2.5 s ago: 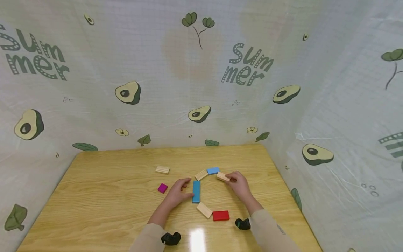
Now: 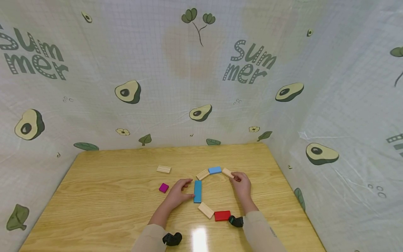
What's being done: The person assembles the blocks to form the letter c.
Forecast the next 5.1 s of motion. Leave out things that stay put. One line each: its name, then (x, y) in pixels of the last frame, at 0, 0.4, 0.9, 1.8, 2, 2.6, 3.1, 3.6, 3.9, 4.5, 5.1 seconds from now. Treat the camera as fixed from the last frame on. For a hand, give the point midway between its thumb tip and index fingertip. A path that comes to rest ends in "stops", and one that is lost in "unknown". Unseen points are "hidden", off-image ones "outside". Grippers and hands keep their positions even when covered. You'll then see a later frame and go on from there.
left hand: (194, 190) (194, 190) (194, 189) (170, 185) (165, 185) (149, 188) (142, 189) (145, 190) (145, 190) (146, 190) (152, 188)
right hand: (233, 178) (232, 178) (233, 178) (210, 179) (201, 181) (178, 181) (167, 177) (165, 175) (165, 176) (165, 176) (173, 173)

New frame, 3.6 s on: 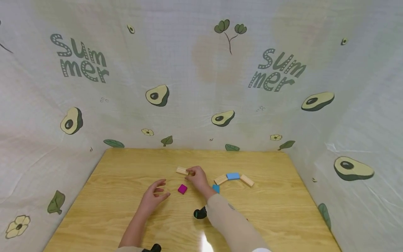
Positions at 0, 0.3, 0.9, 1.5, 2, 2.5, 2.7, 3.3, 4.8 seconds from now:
striped wooden rectangular block: (183, 171) (182, 171) (183, 172) (190, 170) (203, 170) (214, 174) (219, 175) (233, 185) (256, 207)
left hand: (167, 189) (167, 189) (168, 189) (174, 188) (184, 188) (199, 189) (203, 190) (214, 195) (217, 205)
right hand: (186, 176) (185, 177) (186, 177) (193, 175) (207, 176) (220, 180) (225, 182) (239, 191) (264, 214)

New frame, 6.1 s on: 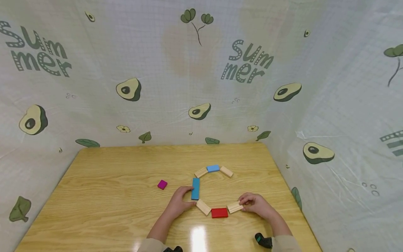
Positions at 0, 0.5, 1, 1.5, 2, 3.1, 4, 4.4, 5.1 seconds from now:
left hand: (196, 199) (197, 199) (197, 199) (197, 198) (197, 198) (197, 199) (196, 197) (191, 192) (169, 186)
right hand: (242, 210) (241, 207) (240, 207) (240, 207) (240, 207) (239, 206) (240, 205) (233, 197) (203, 189)

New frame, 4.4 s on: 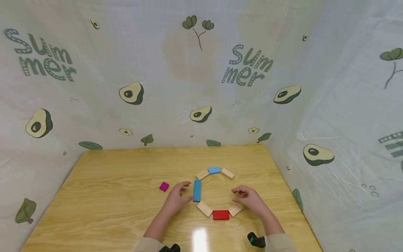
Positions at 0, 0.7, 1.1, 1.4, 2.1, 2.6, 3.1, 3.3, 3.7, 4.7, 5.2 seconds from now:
small magenta square block: (164, 186) (164, 186) (164, 186) (164, 186) (164, 186) (163, 187) (163, 186) (163, 186) (164, 187) (187, 181) (202, 181)
left hand: (193, 193) (171, 188) (160, 189) (153, 192) (144, 197) (145, 198) (145, 199) (145, 199) (147, 198) (170, 191) (182, 191)
right hand: (234, 198) (204, 191) (188, 191) (178, 192) (165, 194) (163, 191) (162, 192) (162, 192) (164, 191) (187, 186) (203, 186)

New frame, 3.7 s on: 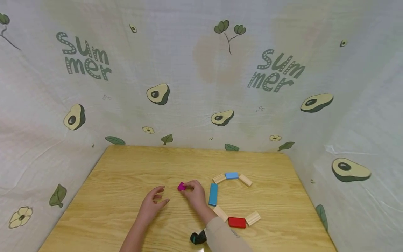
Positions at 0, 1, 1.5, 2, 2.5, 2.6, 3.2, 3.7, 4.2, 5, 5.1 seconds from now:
small magenta square block: (182, 187) (206, 184) (221, 185) (238, 190) (250, 195) (253, 196) (261, 203) (263, 207) stops
left hand: (166, 196) (188, 192) (200, 193) (209, 196) (215, 199) (216, 199) (216, 203) stops
right hand: (182, 191) (205, 188) (221, 190) (239, 195) (252, 201) (255, 202) (264, 208) (266, 212) stops

